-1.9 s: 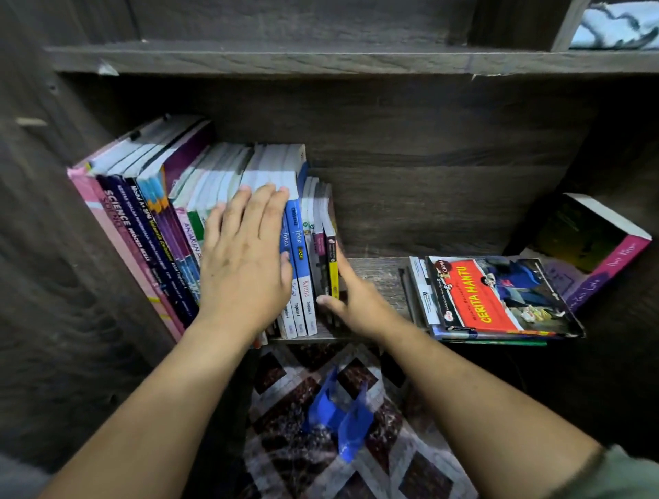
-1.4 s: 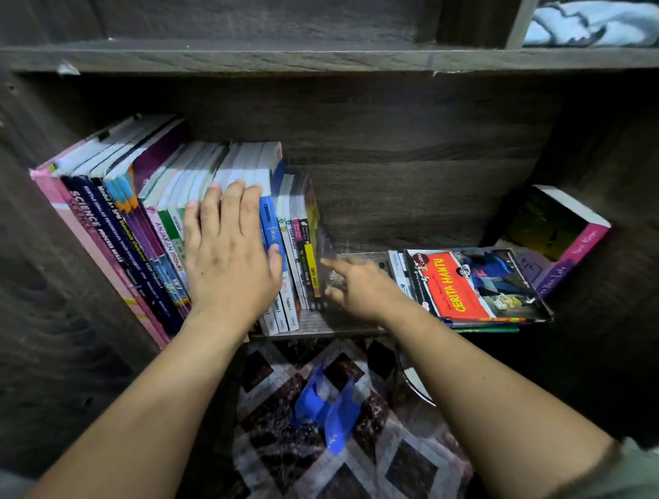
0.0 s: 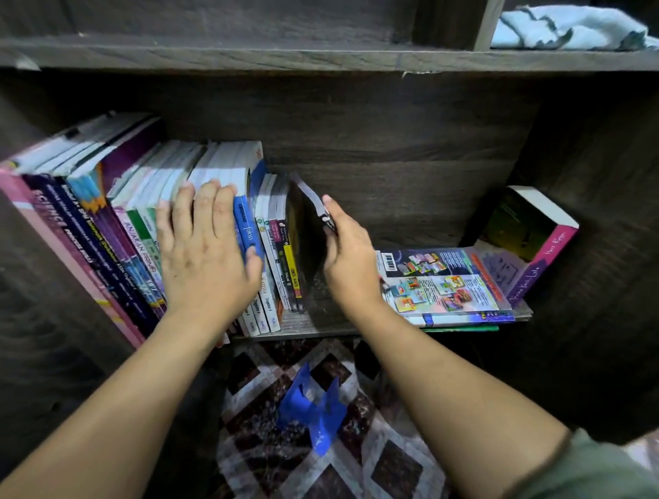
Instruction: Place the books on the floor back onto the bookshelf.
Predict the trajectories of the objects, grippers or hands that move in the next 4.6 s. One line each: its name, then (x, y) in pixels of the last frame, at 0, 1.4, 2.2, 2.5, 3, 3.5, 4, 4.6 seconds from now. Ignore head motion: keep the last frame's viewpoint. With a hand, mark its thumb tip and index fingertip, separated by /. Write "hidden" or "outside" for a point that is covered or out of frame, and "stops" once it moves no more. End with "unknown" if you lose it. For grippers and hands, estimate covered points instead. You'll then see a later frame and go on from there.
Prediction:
red Cerita Hantu book: (314, 231) (298, 261) stops
colorful book with green and black spine: (438, 280) (428, 280) (368, 283) (348, 270) (301, 248) (301, 246) (304, 252) (304, 252)
blue Bahasa Melayu book: (458, 319) (458, 319) (458, 319) (458, 319) (458, 319) (458, 319) (458, 319) (444, 279)
right hand: (333, 234)/(331, 197) (426, 305)/(455, 270) (409, 288)/(383, 276) (372, 272)/(364, 255) (302, 309)/(313, 245) (303, 290)/(310, 238) (365, 306)/(366, 273) (408, 277)/(398, 267)

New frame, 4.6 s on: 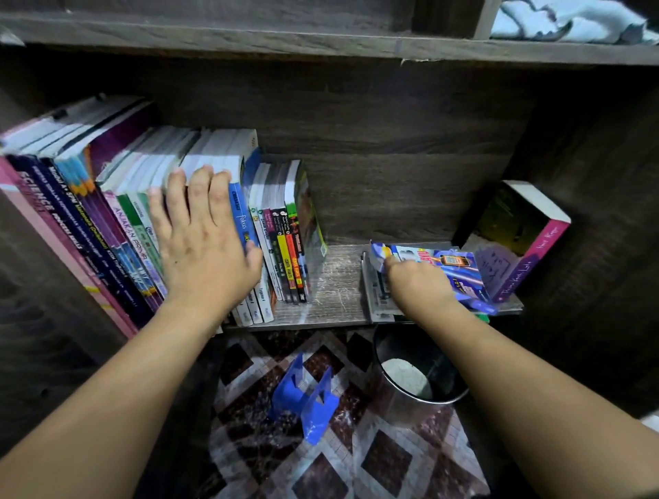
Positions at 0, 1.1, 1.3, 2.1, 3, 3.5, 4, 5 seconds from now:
blue Bahasa Melayu book: (438, 272) (307, 242) stops
thin gray book: hidden (423, 270) (423, 270) (410, 276) (376, 258) (378, 257) (375, 253) (317, 239)
thin white book: hidden (443, 303) (443, 303) (443, 303) (375, 278) (375, 286) (370, 277) (319, 234)
right hand: (402, 269)/(392, 260) (308, 251)/(306, 201) (344, 275)/(334, 251) (371, 326)/(369, 281) (430, 265)/(406, 246) (423, 296)/(406, 278) (417, 270)/(407, 244) (323, 254)/(324, 224)

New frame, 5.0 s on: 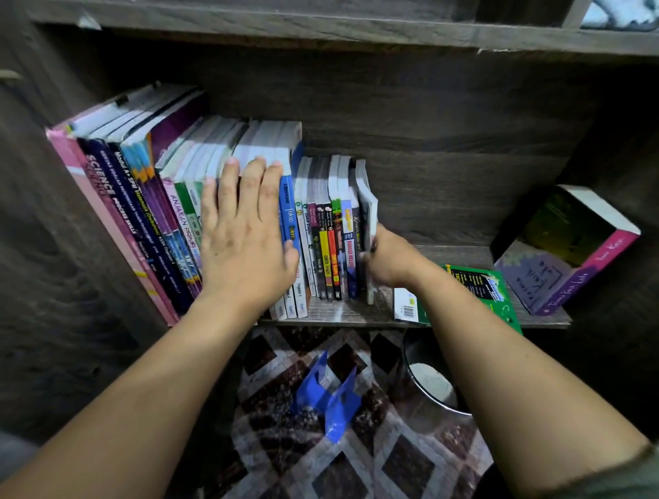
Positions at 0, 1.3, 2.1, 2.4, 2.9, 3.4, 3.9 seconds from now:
black comic books with yellow and magenta spines: (323, 247) (323, 247) (323, 247) (332, 293) (361, 272) (376, 270) (342, 255)
red Cerita Hantu book: (333, 247) (333, 247) (333, 247) (339, 292) (368, 275) (384, 276) (350, 254)
colorful book with green and black spine: (340, 241) (340, 241) (340, 241) (336, 201) (376, 172) (393, 176) (356, 242)
blue Bahasa Melayu book: (350, 245) (350, 245) (350, 245) (347, 173) (375, 285) (388, 284) (368, 245)
thin gray book: (358, 237) hidden (363, 178) (359, 181) (365, 203) (370, 222) (375, 239)
thin white book: (370, 231) (399, 220) (325, 321) (295, 321) (312, 307) (317, 245) (318, 269)
pair of slim white-spined comics: (306, 245) (306, 245) (306, 245) (306, 184) (339, 229) (351, 230) (328, 253)
left hand: (289, 240)/(267, 161) (387, 207)/(372, 200) (325, 253)/(301, 243) (264, 263)/(257, 251) (275, 257)/(271, 247) (301, 232)/(304, 219) (294, 278)/(301, 204)
right hand: (362, 252)/(364, 222) (427, 312)/(427, 287) (352, 227)/(338, 184) (314, 230)/(298, 188) (343, 219)/(354, 199) (357, 222)/(366, 197) (362, 268)/(386, 210)

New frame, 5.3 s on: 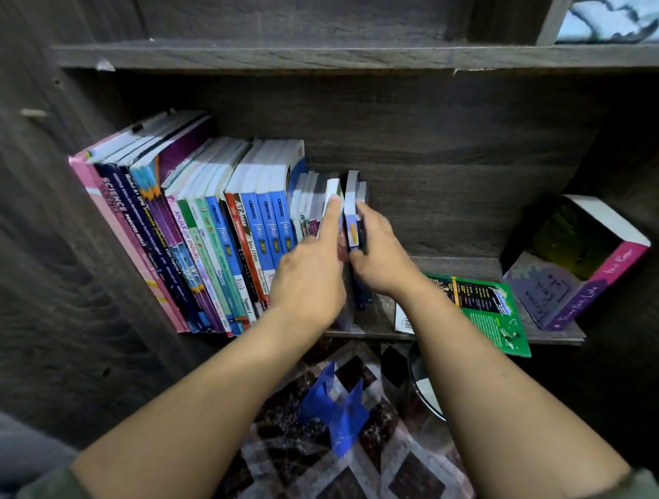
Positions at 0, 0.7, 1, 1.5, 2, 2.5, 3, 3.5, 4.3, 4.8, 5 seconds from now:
black comic books with yellow and magenta spines: hidden (323, 281) (330, 284) (365, 279) (367, 275) (339, 263) (329, 271) stops
red Cerita Hantu book: hidden (337, 287) (345, 288) (378, 282) (374, 283) (351, 263) (345, 296) stops
colorful book with green and black spine: (334, 221) (287, 292) (297, 285) (313, 216) (328, 255) (305, 200) stops
blue Bahasa Melayu book: (353, 231) (355, 295) (359, 297) (394, 186) (380, 291) (360, 256) (352, 251) (352, 251) (352, 237) (307, 298) (301, 300)
thin gray book: (362, 196) hidden hidden hidden hidden (367, 248) (361, 240) (361, 240) (372, 227) (352, 191) (352, 191)
pair of slim white-spined comics: (311, 206) (304, 195) (323, 223) (347, 243) (351, 255) (322, 259) (318, 237) stops
left hand: (337, 262)/(330, 183) (284, 276)/(290, 206) (290, 284)/(297, 210) (303, 258)/(307, 189) (319, 288)/(325, 202) (309, 269)/(252, 192) (306, 264)/(254, 188) (353, 250)/(350, 191) (347, 254)/(338, 188) (286, 270)/(304, 209) (290, 270)/(299, 213)
right hand: (353, 253)/(359, 203) (329, 229)/(312, 202) (323, 223)/(339, 209) (364, 230)/(376, 211) (352, 237)/(370, 182) (333, 318)/(368, 253) (355, 262)/(372, 200) (388, 263)/(368, 210) (364, 230)/(374, 218) (335, 249)/(323, 196) (324, 244)/(311, 203)

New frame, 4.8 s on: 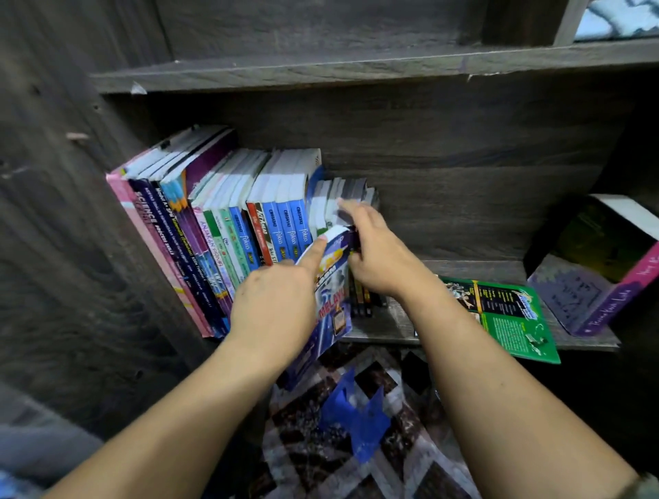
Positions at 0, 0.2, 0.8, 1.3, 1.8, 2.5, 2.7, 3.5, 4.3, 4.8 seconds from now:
black comic books with yellow and magenta spines: (359, 292) (359, 292) (375, 282) (389, 280) (374, 264) (360, 263) (358, 261) (358, 262) (364, 266) (364, 266)
red Cerita Hantu book: (368, 296) (368, 296) (390, 287) (399, 286) (382, 261) (371, 262) (370, 261) (368, 261) (372, 265) (372, 265)
blue Bahasa Melayu book: (326, 303) (320, 306) (337, 304) (349, 261) (340, 269) (338, 262) stops
thin gray book: (370, 198) (370, 198) hidden hidden (383, 229) (378, 241) (377, 240) (375, 252) (377, 251) (380, 260)
pair of slim white-spined comics: (347, 191) (347, 191) (368, 248) (373, 250) (355, 264) (349, 258) (349, 257) (348, 263) stops
left hand: (305, 276)/(322, 217) (309, 276)/(317, 221) (318, 266)/(321, 211) (346, 254)/(339, 202) (335, 287)/(323, 223) (305, 288)/(276, 191) (305, 286)/(276, 192) (306, 283)/(277, 191) (297, 277)/(295, 187) (309, 273)/(298, 191)
right hand: (353, 255)/(340, 204) (342, 250)/(328, 210) (375, 231)/(386, 216) (379, 236)/(388, 216) (362, 274)/(390, 209) (330, 293)/(383, 245) (329, 286)/(383, 238) (354, 281)/(381, 232) (361, 297)/(383, 241) (497, 337)/(474, 295)

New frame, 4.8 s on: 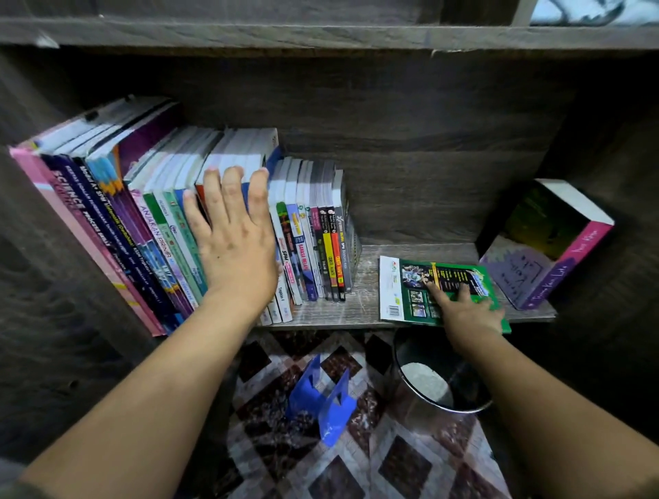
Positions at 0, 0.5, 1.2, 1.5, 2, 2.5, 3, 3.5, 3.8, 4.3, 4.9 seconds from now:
thin green book: (440, 293) (422, 268) (350, 240) stops
thick purple and pink novel: (546, 244) (546, 244) (546, 244) (546, 244) (546, 244) (523, 246) (409, 250) (430, 249) (446, 269) (369, 217) (361, 234)
left hand: (270, 262)/(255, 173) (280, 263)/(254, 171) (280, 264)/(256, 170) (324, 220)/(301, 181) (352, 224)/(349, 176) (350, 227)/(348, 176) (316, 239)/(304, 194) (314, 247)/(307, 197) (312, 248)/(306, 203) (286, 256)/(302, 202) (308, 251)/(311, 192)
right hand: (455, 315)/(433, 277) (436, 290)/(461, 278) (375, 251)/(364, 208) (382, 291)/(379, 274) (428, 246)/(439, 227) (520, 222)/(530, 199) (410, 232)/(405, 199) (434, 274)/(427, 251) (443, 278)/(440, 270) (365, 237)/(386, 221) (346, 259)/(368, 216)

